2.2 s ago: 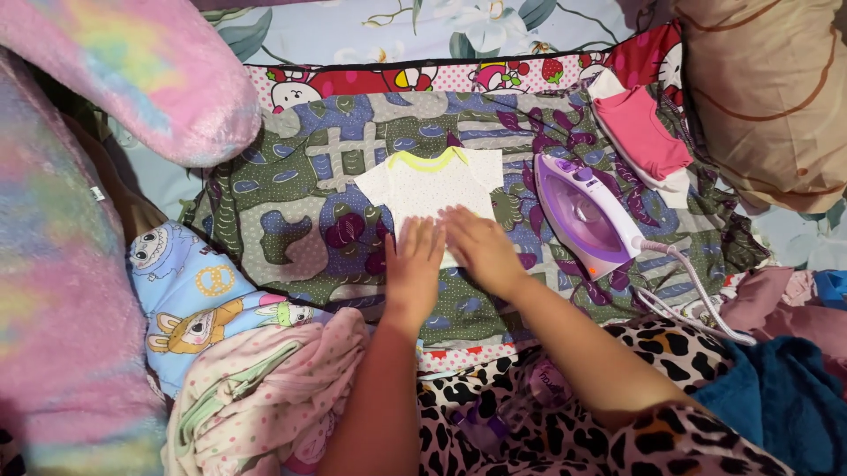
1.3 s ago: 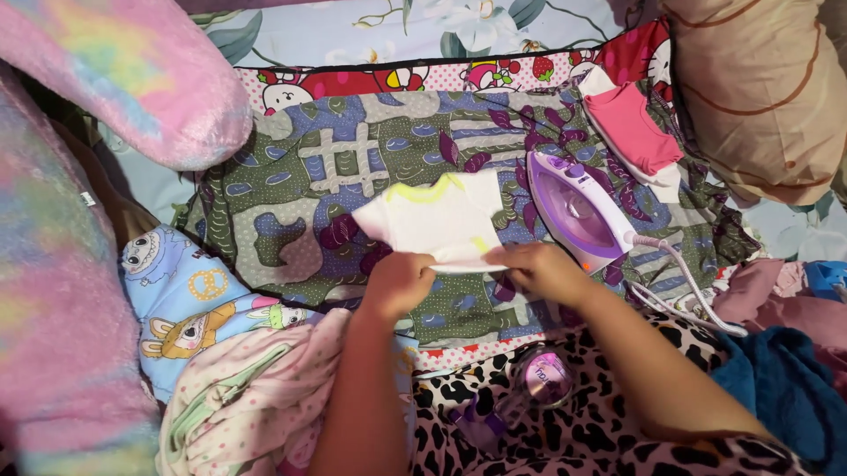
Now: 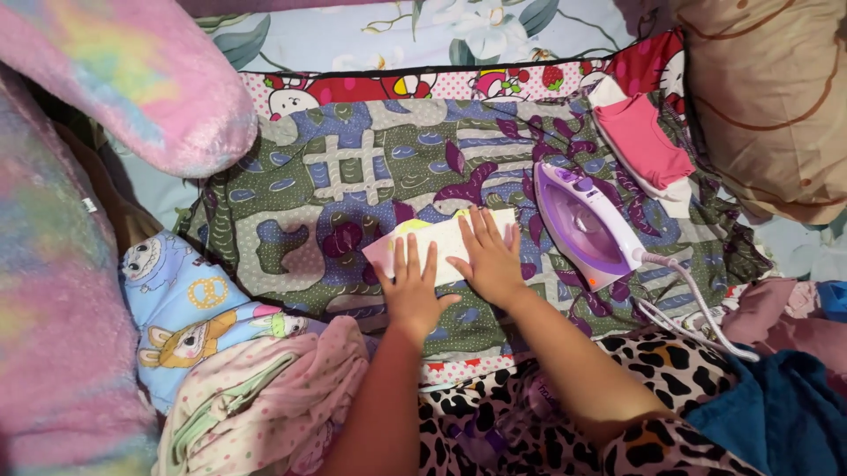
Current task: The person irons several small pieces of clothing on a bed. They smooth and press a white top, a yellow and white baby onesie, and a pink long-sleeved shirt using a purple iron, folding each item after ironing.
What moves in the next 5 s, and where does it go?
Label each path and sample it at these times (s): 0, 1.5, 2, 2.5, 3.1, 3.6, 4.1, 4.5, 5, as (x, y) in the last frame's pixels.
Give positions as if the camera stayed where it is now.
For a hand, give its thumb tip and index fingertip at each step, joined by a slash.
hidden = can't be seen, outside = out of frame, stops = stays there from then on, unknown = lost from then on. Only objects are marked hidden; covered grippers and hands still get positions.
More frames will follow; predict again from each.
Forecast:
white baby onesie with yellow trim: (441, 246) (423, 259) (423, 259) (423, 259) (439, 254) (392, 224) (412, 263) stops
purple and white iron: (586, 223) (444, 301) (476, 258) (530, 249) (578, 243) (578, 243) (578, 243) (567, 236) (467, 237)
left hand: (460, 295)/(433, 244) (344, 261)/(331, 234) (419, 296)/(420, 267) (417, 293)/(417, 266) (369, 250)/(356, 229) (348, 243)/(322, 211) (379, 259)/(362, 231) (432, 307)/(414, 268) (425, 309)/(412, 270)
right hand: (446, 258)/(460, 219) (427, 302)/(453, 282) (454, 248)/(486, 238) (513, 232)/(545, 234) (408, 299)/(382, 264) (436, 182)/(416, 177) (517, 244)/(531, 218) (554, 220)/(585, 204) (452, 221)/(473, 206)

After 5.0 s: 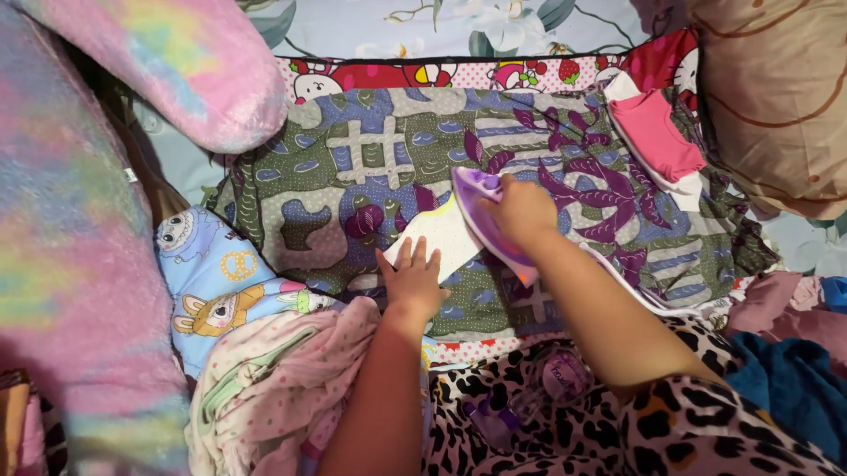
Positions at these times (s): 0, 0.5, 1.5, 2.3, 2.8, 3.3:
white baby onesie with yellow trim: (442, 235) (442, 235) (442, 235) (463, 232) (461, 231) (493, 277)
purple and white iron: (494, 221) (487, 247) (471, 245) (578, 220) (590, 221) (590, 221)
left hand: (449, 290)/(436, 253) (388, 220)/(383, 200) (421, 287)/(426, 259) (428, 251)/(418, 256) (438, 255)/(437, 267) (435, 265)/(455, 269)
right hand: (479, 206)/(499, 192) (473, 243)/(492, 221) (455, 242)/(471, 224) (563, 206)/(599, 195) (494, 223)/(509, 225) (509, 256)/(543, 228)

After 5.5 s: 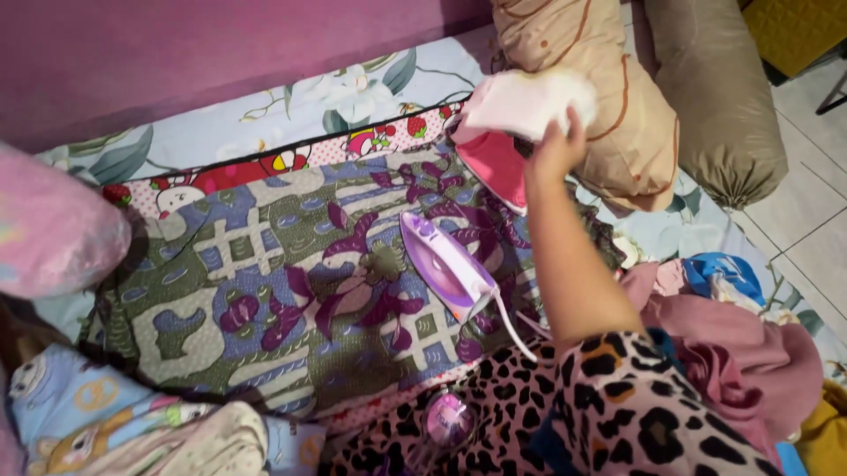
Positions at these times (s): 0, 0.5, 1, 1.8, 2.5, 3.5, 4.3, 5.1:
white baby onesie with yellow trim: (529, 103) (506, 159) (504, 177) stops
purple and white iron: (446, 264) (446, 264) (446, 264) (446, 264) (446, 264) (446, 264) (470, 281) (495, 295)
light pink long-sleeved baby sleepsuit: hidden hidden hidden hidden outside outside (328, 408) (382, 412)
right hand: (553, 118)/(571, 103) (526, 200)/(536, 190) (519, 219)/(521, 201) outside outside outside/(341, 457) (487, 289)/(493, 272) (442, 348)/(455, 334)

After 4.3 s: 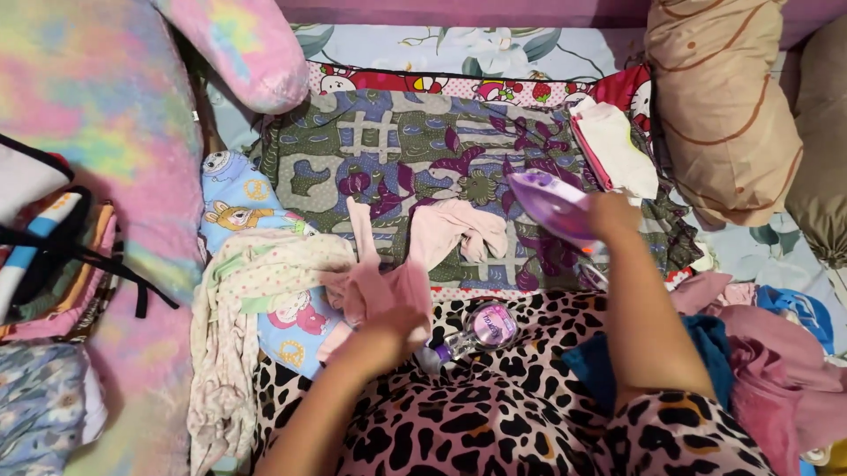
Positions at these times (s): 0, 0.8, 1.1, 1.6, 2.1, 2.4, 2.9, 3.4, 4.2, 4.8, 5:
purple and white iron: (559, 209) (592, 202) stops
light pink long-sleeved baby sleepsuit: (413, 258) (467, 257) (506, 178) (443, 238) (458, 240) (475, 234) (474, 146) (457, 184) (493, 255) (506, 77) (450, 161)
left hand: (419, 339)/(426, 328) (431, 245)/(448, 209) (405, 85)/(417, 81) (396, 262)/(394, 258) (415, 238)/(412, 240) (391, 194)/(389, 170) (402, 105)/(400, 72) (400, 222)/(403, 210) (417, 210)/(406, 203) (354, 86)/(368, 63) (357, 199)/(360, 179)
right hand: (568, 224)/(577, 216) (516, 252)/(532, 243) (595, 215)/(611, 223) (467, 277)/(467, 262) (520, 238)/(535, 237) (571, 217)/(569, 195) (573, 121)/(582, 103) (532, 213)/(531, 199) (572, 238)/(557, 196) (670, 119)/(691, 91) (562, 196)/(564, 201)

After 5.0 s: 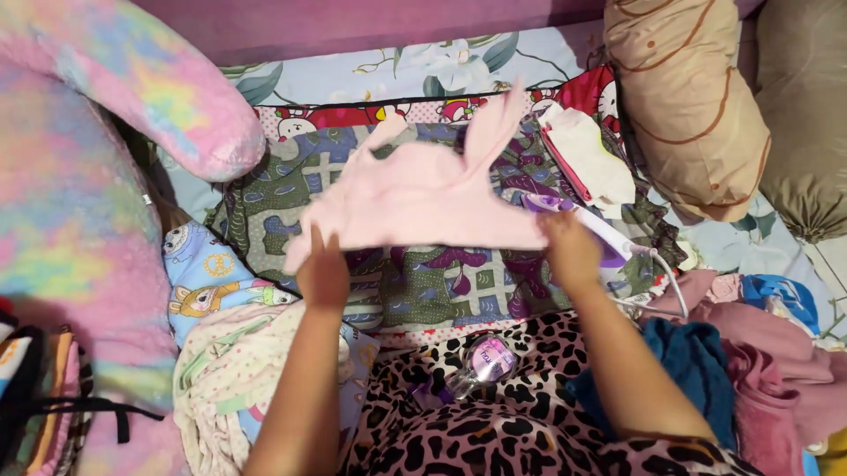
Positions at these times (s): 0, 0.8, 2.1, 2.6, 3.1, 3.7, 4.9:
purple and white iron: (582, 225) (570, 224) (627, 245) (627, 245) (610, 244) (619, 258) (619, 258)
clear spray bottle with purple nozzle: (476, 368) (476, 368) (476, 368) (476, 368) (476, 368) (471, 358) (550, 344)
left hand: (333, 255)/(333, 233) (357, 272)/(354, 262) (324, 157)/(323, 155) (422, 257)/(405, 230) (421, 314)/(402, 277) (385, 302)/(375, 282) (341, 292)/(329, 291)
right hand: (541, 227)/(544, 229) (566, 228)/(575, 199) (561, 158)/(571, 169) (560, 221)/(562, 202) (607, 228)/(612, 232) (471, 376)/(445, 361) (550, 297)/(547, 283)

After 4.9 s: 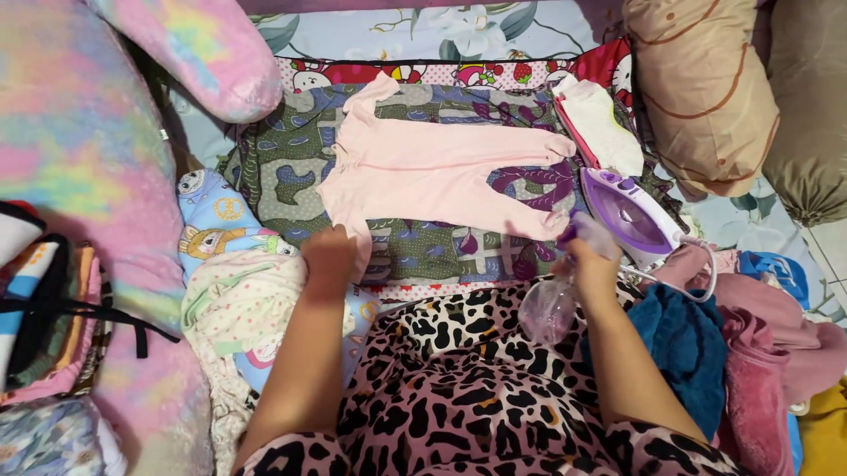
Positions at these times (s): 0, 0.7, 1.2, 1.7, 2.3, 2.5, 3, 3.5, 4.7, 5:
purple and white iron: (630, 212) (630, 212) (630, 212) (630, 212) (531, 179) (433, 190) (407, 196) (447, 203) (428, 198) (484, 214)
light pink long-sleeved baby sleepsuit: (434, 169) (432, 169) (432, 169) (434, 169) (429, 166) (418, 161) (407, 157) (417, 166) (408, 156) (417, 165)
clear spray bottle with purple nozzle: (559, 294) (479, 286) (473, 330) stops
left hand: (352, 243)/(340, 241) (311, 224)/(303, 216) (340, 238)/(328, 225) (344, 235)/(328, 228) (344, 220)/(339, 218) (339, 228)/(332, 218) (319, 234)/(323, 231) (346, 235)/(332, 222) (334, 230)/(333, 228) (332, 222)/(336, 225)
right hand: (564, 243)/(562, 230) (459, 257)/(447, 237) (483, 288)/(479, 272) (573, 226)/(576, 216) (535, 191)/(550, 174) (454, 196)/(454, 179) (420, 200)/(428, 188) (460, 204)/(452, 176) (449, 204)/(452, 186) (496, 214)/(507, 204)

